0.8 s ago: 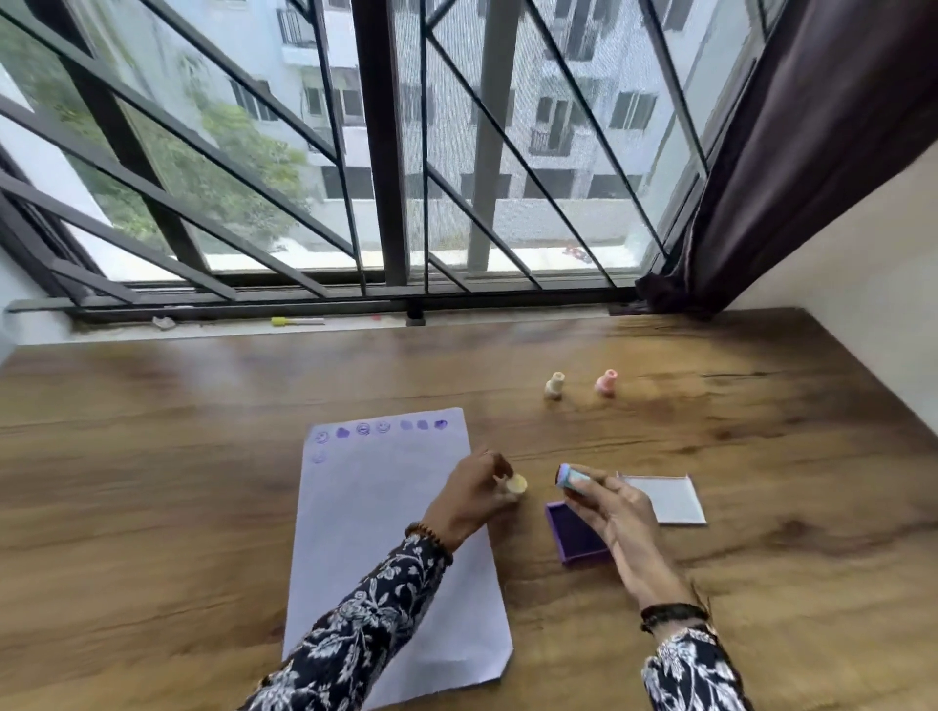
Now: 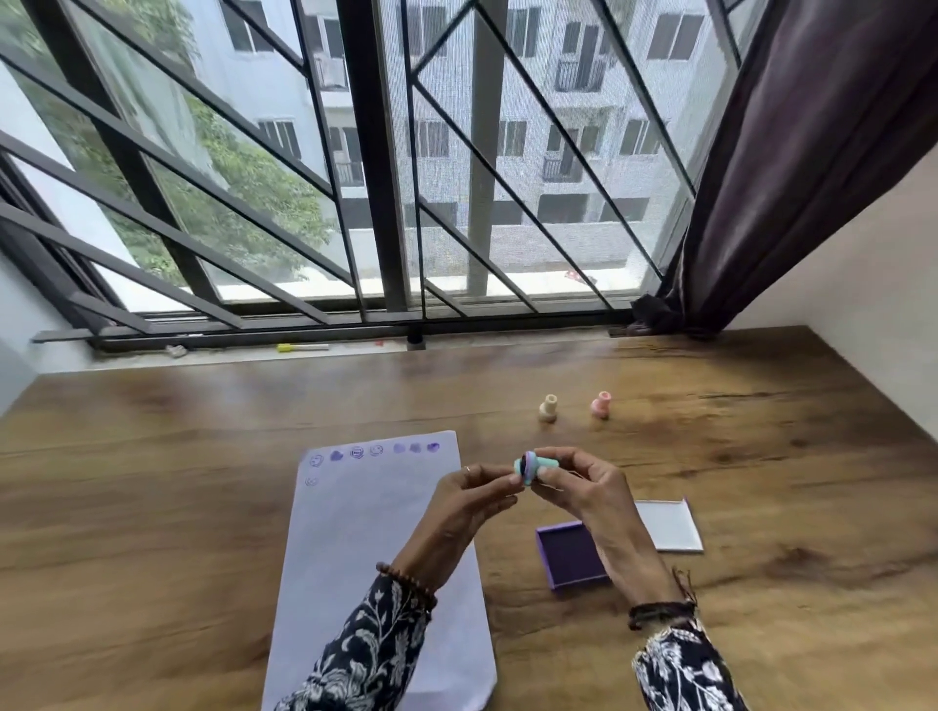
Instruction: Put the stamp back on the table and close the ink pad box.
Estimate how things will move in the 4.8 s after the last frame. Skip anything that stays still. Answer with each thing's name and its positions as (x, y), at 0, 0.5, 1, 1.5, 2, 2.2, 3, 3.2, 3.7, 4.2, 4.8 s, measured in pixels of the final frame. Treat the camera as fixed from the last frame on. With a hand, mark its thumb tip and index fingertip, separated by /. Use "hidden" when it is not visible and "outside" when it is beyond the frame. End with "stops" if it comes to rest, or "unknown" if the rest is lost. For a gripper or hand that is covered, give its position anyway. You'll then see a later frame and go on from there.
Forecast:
teal stamp: (538, 468) (528, 463) (515, 448) (517, 441) (513, 410) stops
small round stamp cap: (519, 468) (510, 462) (504, 447) hidden hidden hidden hidden hidden hidden hidden hidden
white ink pad lid: (663, 525) (663, 525) (663, 525) (663, 525) (663, 525) (663, 525) (651, 525) (642, 516) (583, 546) (579, 549) (577, 566)
left hand: (522, 478)/(528, 476) (508, 466)/(517, 452) (506, 455)/(511, 439) (515, 453)/(510, 442) (512, 413)/(504, 403) (518, 428)/(498, 399) (562, 588)/(538, 521) (554, 586)/(527, 523) (545, 583)/(518, 521) (519, 558)/(521, 518) (515, 558)/(521, 522)
right hand: (535, 469)/(526, 455) (520, 471)/(519, 446) (518, 437)/(519, 436) (520, 456)/(519, 433) (519, 421)/(520, 406) (527, 423)/(528, 409) (687, 540)/(691, 540) (689, 534)/(687, 531) (564, 606)/(563, 598) (554, 572)/(595, 523) (544, 587)/(595, 547)

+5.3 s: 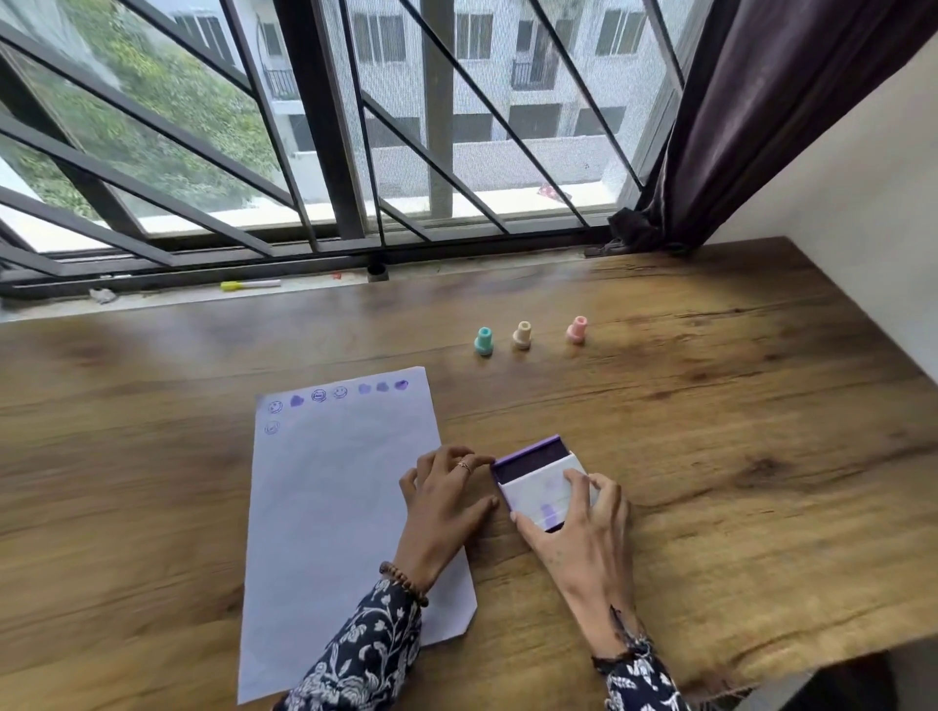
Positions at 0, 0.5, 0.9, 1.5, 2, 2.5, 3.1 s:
purple ink pad: (535, 475) (535, 475) (539, 477) (636, 384) (650, 364) (641, 373) (641, 373)
white ink pad lid: (548, 493) (538, 472) (539, 473) (636, 380) (651, 360) (641, 369) (641, 369)
white paper sheet with stamp marks: (355, 513) (355, 513) (355, 513) hidden hidden (362, 507) (391, 483)
left hand: (492, 490)/(495, 455) (500, 487)/(498, 456) (509, 495)/(491, 474) (619, 399)/(595, 390) (599, 404)/(603, 385) (356, 532)/(341, 489) (378, 546)/(353, 482)
right hand: (517, 517)/(570, 478) (504, 494)/(557, 457) (564, 477)/(582, 454) (667, 398)/(667, 393) (636, 400)/(651, 386) (393, 518)/(408, 470) (413, 507)/(429, 459)

